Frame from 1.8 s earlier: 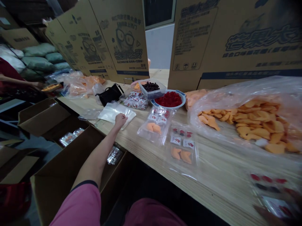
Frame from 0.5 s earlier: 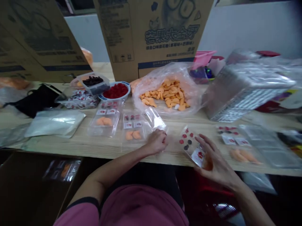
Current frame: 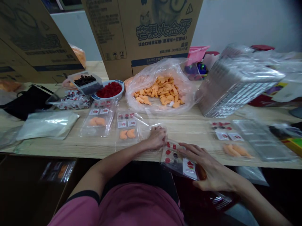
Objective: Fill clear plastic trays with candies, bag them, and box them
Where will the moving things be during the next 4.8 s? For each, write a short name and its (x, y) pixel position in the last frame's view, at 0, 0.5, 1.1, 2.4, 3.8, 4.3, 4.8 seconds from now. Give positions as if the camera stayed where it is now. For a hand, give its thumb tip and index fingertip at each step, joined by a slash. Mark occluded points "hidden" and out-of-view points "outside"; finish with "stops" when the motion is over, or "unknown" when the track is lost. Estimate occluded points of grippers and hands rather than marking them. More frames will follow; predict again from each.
clear tray filled with candies: (183, 163) (185, 158) (184, 170) (177, 153) (175, 156) (171, 153) (176, 146)
clear plastic bag: (150, 129) (149, 129) (152, 130) (154, 128) (155, 139) (155, 139) (161, 137)
left hand: (165, 140)/(163, 142) (163, 144)/(162, 144) (162, 146)/(164, 145) (164, 144)/(161, 146) (164, 149)/(166, 153) (166, 154)/(167, 159) (169, 146)/(170, 141)
right hand: (195, 183)/(177, 150) (196, 174)/(180, 146) (201, 190)/(173, 156) (181, 164)/(177, 144) (181, 166)/(174, 141) (174, 162)/(169, 137) (175, 165)/(176, 138)

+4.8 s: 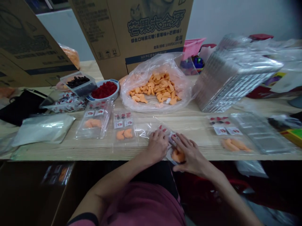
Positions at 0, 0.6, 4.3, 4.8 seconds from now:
clear tray filled with candies: (173, 144) (156, 135) hidden (122, 127)
clear tray filled with candies: (229, 134) (229, 134) (199, 134) (198, 149)
clear plastic bag: hidden hidden (118, 118) (165, 123)
left hand: (166, 144)/(167, 139) (170, 163)/(174, 166) (132, 125)/(128, 131) (178, 135)/(173, 139)
right hand: (173, 163)/(173, 136) (172, 154)/(168, 142) (193, 139)/(202, 125) (203, 163)/(200, 137)

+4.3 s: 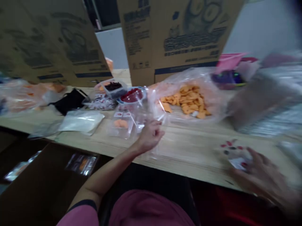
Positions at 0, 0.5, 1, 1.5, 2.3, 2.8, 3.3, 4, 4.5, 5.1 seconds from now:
clear tray filled with candies: (238, 158) (249, 179) (249, 176) (243, 175) (249, 207) (234, 184) (231, 183) (219, 171) (223, 177) (196, 156)
clear plastic bag: (150, 122) (193, 136) (191, 138) (191, 137) (193, 143) (189, 141) (188, 143) (188, 145) (198, 156) (191, 155)
left hand: (162, 131)/(159, 137) (209, 152)/(201, 156) (210, 157)/(205, 158) (199, 158)/(199, 160) (201, 162)/(202, 162) (201, 165)/(207, 166) (200, 167)/(208, 171) (196, 169)/(202, 173) (204, 165)/(207, 156) (201, 200)/(200, 169)
right hand: (229, 162)/(242, 148) (246, 196)/(244, 162) (252, 198)/(235, 160) (252, 195)/(230, 161) outside/(225, 180) (239, 206)/(222, 164) (226, 197)/(218, 161) (205, 177)/(208, 152) (237, 200)/(229, 172) (206, 187)/(208, 167)

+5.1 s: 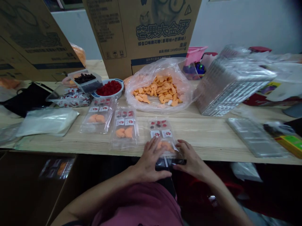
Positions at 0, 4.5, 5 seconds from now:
stack of bagged candy trays: (98, 116) (2, 208) (45, 174)
left hand: (168, 172)/(168, 148) outside (24, 179)/(33, 173)

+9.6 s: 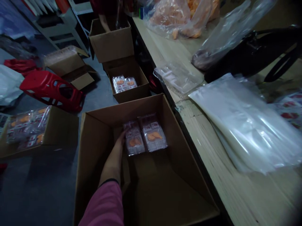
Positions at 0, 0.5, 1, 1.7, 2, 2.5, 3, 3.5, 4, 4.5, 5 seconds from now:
left hand: (129, 128)/(130, 129) (128, 124)/(130, 125) (154, 124)/(143, 116) outside outside outside unknown

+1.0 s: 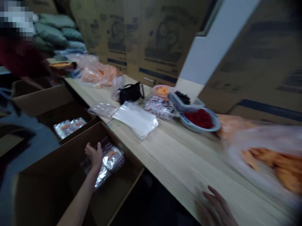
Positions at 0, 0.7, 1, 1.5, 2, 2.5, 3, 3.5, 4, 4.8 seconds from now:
left hand: (99, 144)/(89, 143) (200, 191)/(200, 178) (206, 195)/(206, 181) (214, 199)/(211, 187) outside outside outside outside outside outside

